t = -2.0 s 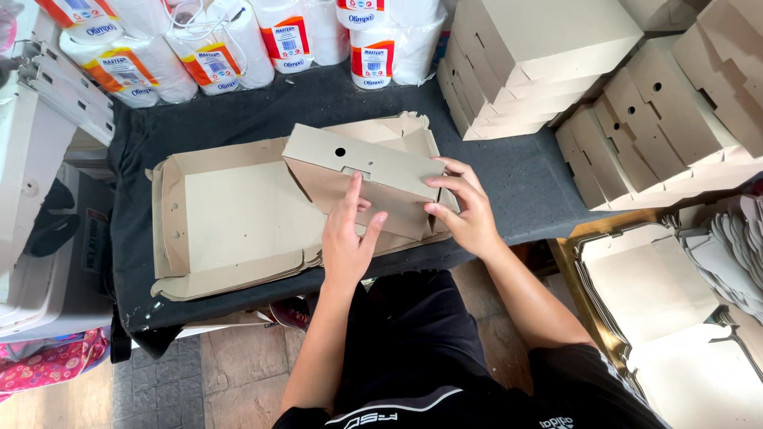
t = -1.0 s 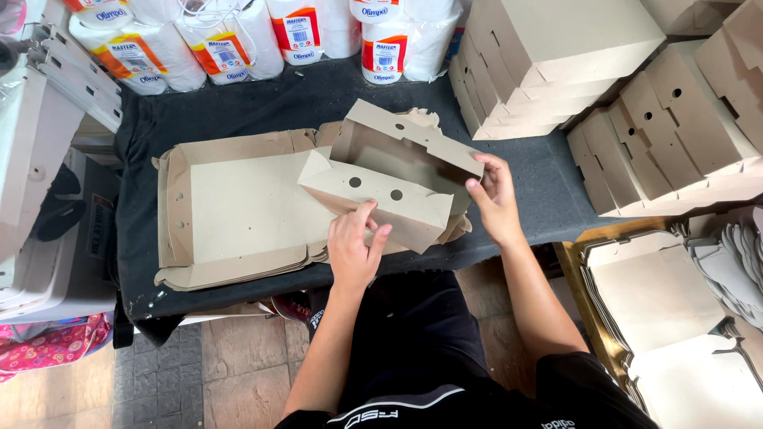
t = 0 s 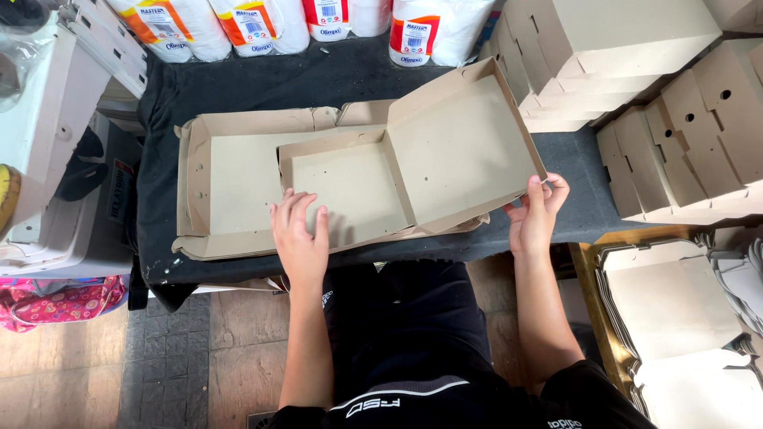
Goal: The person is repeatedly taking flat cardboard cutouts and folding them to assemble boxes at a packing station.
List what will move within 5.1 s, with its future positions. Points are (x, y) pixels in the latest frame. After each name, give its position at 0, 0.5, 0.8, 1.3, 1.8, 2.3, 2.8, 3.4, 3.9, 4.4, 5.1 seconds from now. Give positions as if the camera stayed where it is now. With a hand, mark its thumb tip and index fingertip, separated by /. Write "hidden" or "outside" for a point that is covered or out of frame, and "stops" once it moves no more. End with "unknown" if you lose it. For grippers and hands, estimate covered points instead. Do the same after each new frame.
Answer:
brown cardboard pizza box: (403, 173) (390, 179) (385, 180) (348, 187) (326, 199) (326, 199) (324, 200) (324, 199) (326, 199) stops
left hand: (326, 209)/(317, 196) (380, 236)/(384, 232) (376, 234)/(379, 221) (412, 235)/(411, 226) (433, 239)/(432, 239) (433, 237)/(428, 242) (440, 240)/(431, 238) (414, 147)/(415, 131) (413, 148)/(416, 144) (413, 153)/(418, 148) (322, 143)/(320, 131)
right hand: (538, 180)/(548, 179) (521, 190)/(533, 189) (512, 192)/(528, 190) (471, 211)/(487, 209) (447, 226)/(461, 223) (446, 230)/(458, 227) (455, 226)/(459, 225) (467, 235)/(460, 227) (467, 243)/(459, 233) (470, 243)/(460, 234) (469, 230)/(468, 219)

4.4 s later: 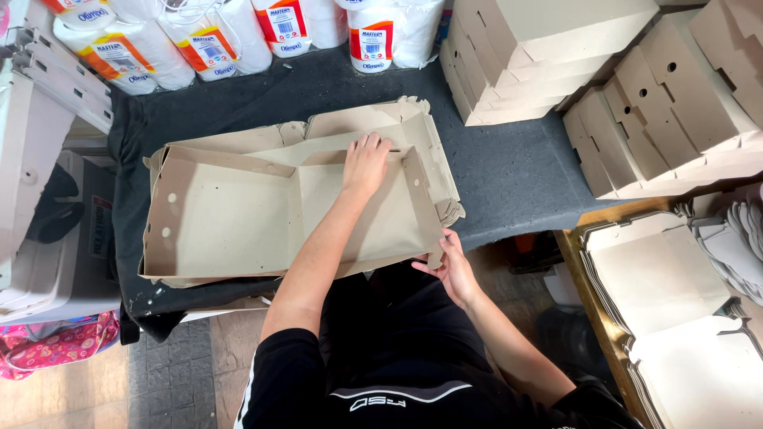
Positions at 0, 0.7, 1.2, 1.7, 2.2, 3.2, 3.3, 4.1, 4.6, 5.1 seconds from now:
brown cardboard pizza box: (298, 212) (298, 207) (302, 207) (337, 203) (343, 205) (333, 211) (334, 210) (331, 213) stops
left hand: (381, 157)/(384, 152) (289, 158)/(285, 146) (268, 166)/(273, 167) (301, 165)/(303, 163) (287, 175)/(283, 155) (204, 208)/(204, 209) (208, 207)/(207, 206) (201, 254)/(193, 245) (203, 282)/(196, 260) (206, 279)/(198, 266)
right hand: (444, 240)/(435, 232) (443, 227)/(441, 217) (455, 222)/(452, 210) (492, 208)/(489, 197) (484, 205)/(493, 191) (330, 274)/(321, 259) (321, 281)/(310, 263) (319, 292)/(308, 268) (321, 293)/(312, 269) (320, 297)/(310, 274)

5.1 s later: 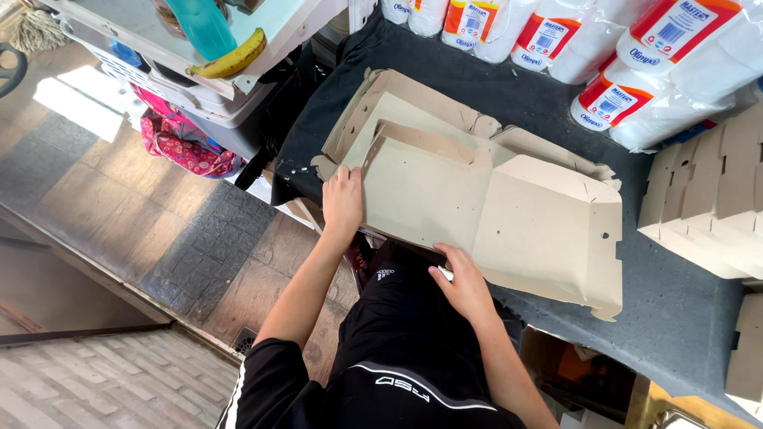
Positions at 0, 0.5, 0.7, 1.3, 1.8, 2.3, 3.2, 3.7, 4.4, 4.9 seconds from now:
brown cardboard pizza box: (483, 214) (482, 214) (482, 214) (483, 214) (484, 204) (476, 187) (470, 188) stops
left hand: (351, 188)/(354, 174) (357, 191)/(359, 177) (354, 191)/(357, 175) (351, 181)/(356, 165) (340, 160)/(345, 149) (341, 139)/(343, 127) (408, 206)/(408, 185) (423, 211)/(427, 198) (500, 267)/(507, 249) (497, 270)/(502, 252)
right hand: (430, 270)/(434, 246) (428, 271)/(431, 250) (427, 271)/(430, 249) (437, 262)/(431, 252) (443, 248)/(436, 242) (436, 231)/(432, 224) (409, 239)/(409, 215) (441, 270)/(443, 270) (551, 271)/(560, 266) (555, 288)/(562, 272)

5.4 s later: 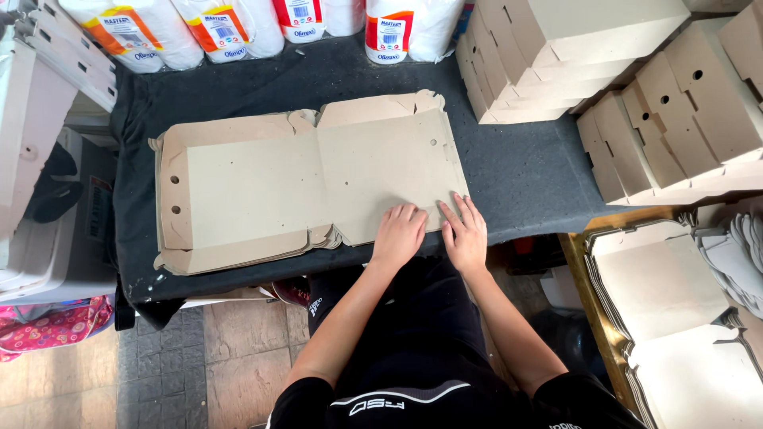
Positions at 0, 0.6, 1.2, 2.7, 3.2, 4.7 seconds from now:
brown cardboard pizza box: (598, 20) (598, 20) (598, 20) (368, 165) (352, 192) (368, 168)
left hand: (421, 224)/(421, 218) (431, 218)/(429, 211) (430, 215)/(429, 213) (375, 210)/(354, 174) (361, 217)/(339, 182) (329, 237)/(316, 216)
right hand: (444, 222)/(439, 204) (458, 183)/(470, 162) (553, 69)/(540, 47) (425, 193)/(440, 170) (413, 218)/(414, 191) (459, 173)/(471, 150)

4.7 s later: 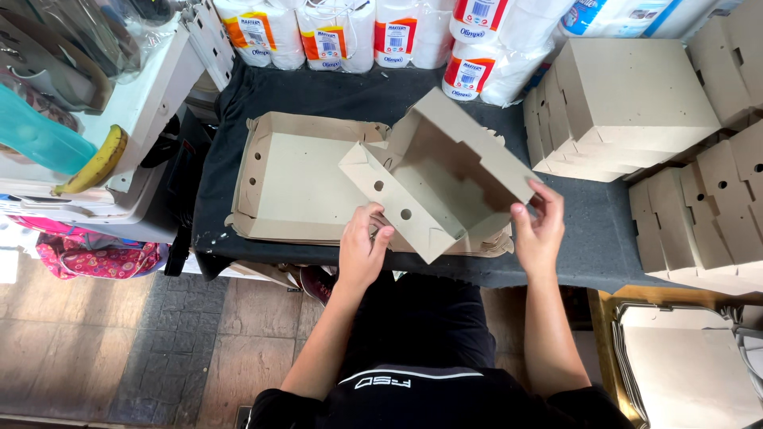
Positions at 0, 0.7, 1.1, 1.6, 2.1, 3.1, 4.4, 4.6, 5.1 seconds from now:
brown cardboard pizza box: (439, 179) (419, 182) (417, 183) (411, 177) (399, 184) (384, 181) (370, 180) stops
left hand: (391, 228)/(382, 210) (350, 249)/(349, 244) (348, 257)/(353, 255) (336, 242)/(346, 237) (381, 239)/(383, 237) (358, 224)/(361, 224) (448, 250)/(449, 247) (447, 249)/(447, 247) (457, 259)/(452, 249)
right hand: (517, 202)/(533, 184) (555, 206)/(559, 199) (552, 206)/(556, 199) (543, 215)/(547, 209) (518, 221)/(525, 219) (493, 231)/(500, 227) (466, 248)/(473, 246) (461, 252)/(470, 248) (478, 249)/(476, 245)

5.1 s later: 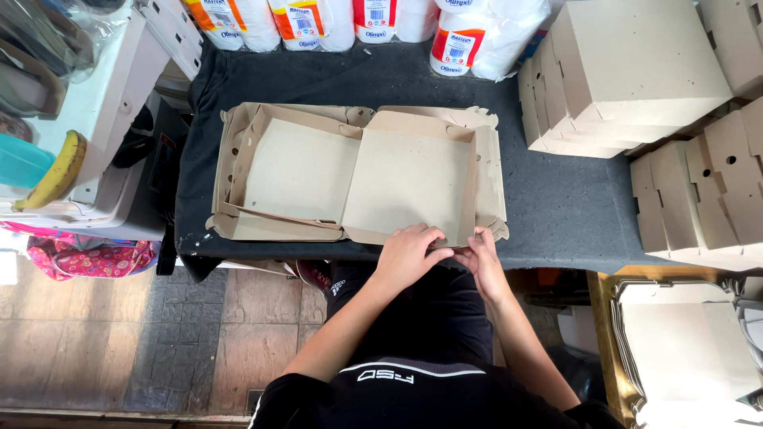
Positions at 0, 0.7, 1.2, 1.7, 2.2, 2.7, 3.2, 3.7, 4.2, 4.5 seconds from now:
left hand: (447, 251)/(442, 240) (440, 257)/(440, 257) (441, 261)/(440, 259) (439, 259)/(438, 254) (373, 241)/(372, 233) (303, 231)/(277, 220) (295, 209)/(277, 211) (341, 226)/(305, 212) stops
right hand: (470, 238)/(468, 234) (460, 157)/(464, 144) (450, 145)/(452, 139) (450, 148)/(452, 136) (405, 139)/(405, 124) (349, 134)/(345, 120) (344, 129)/(344, 125) (346, 135)/(348, 128) (346, 135)/(353, 124) (350, 135)/(352, 120)

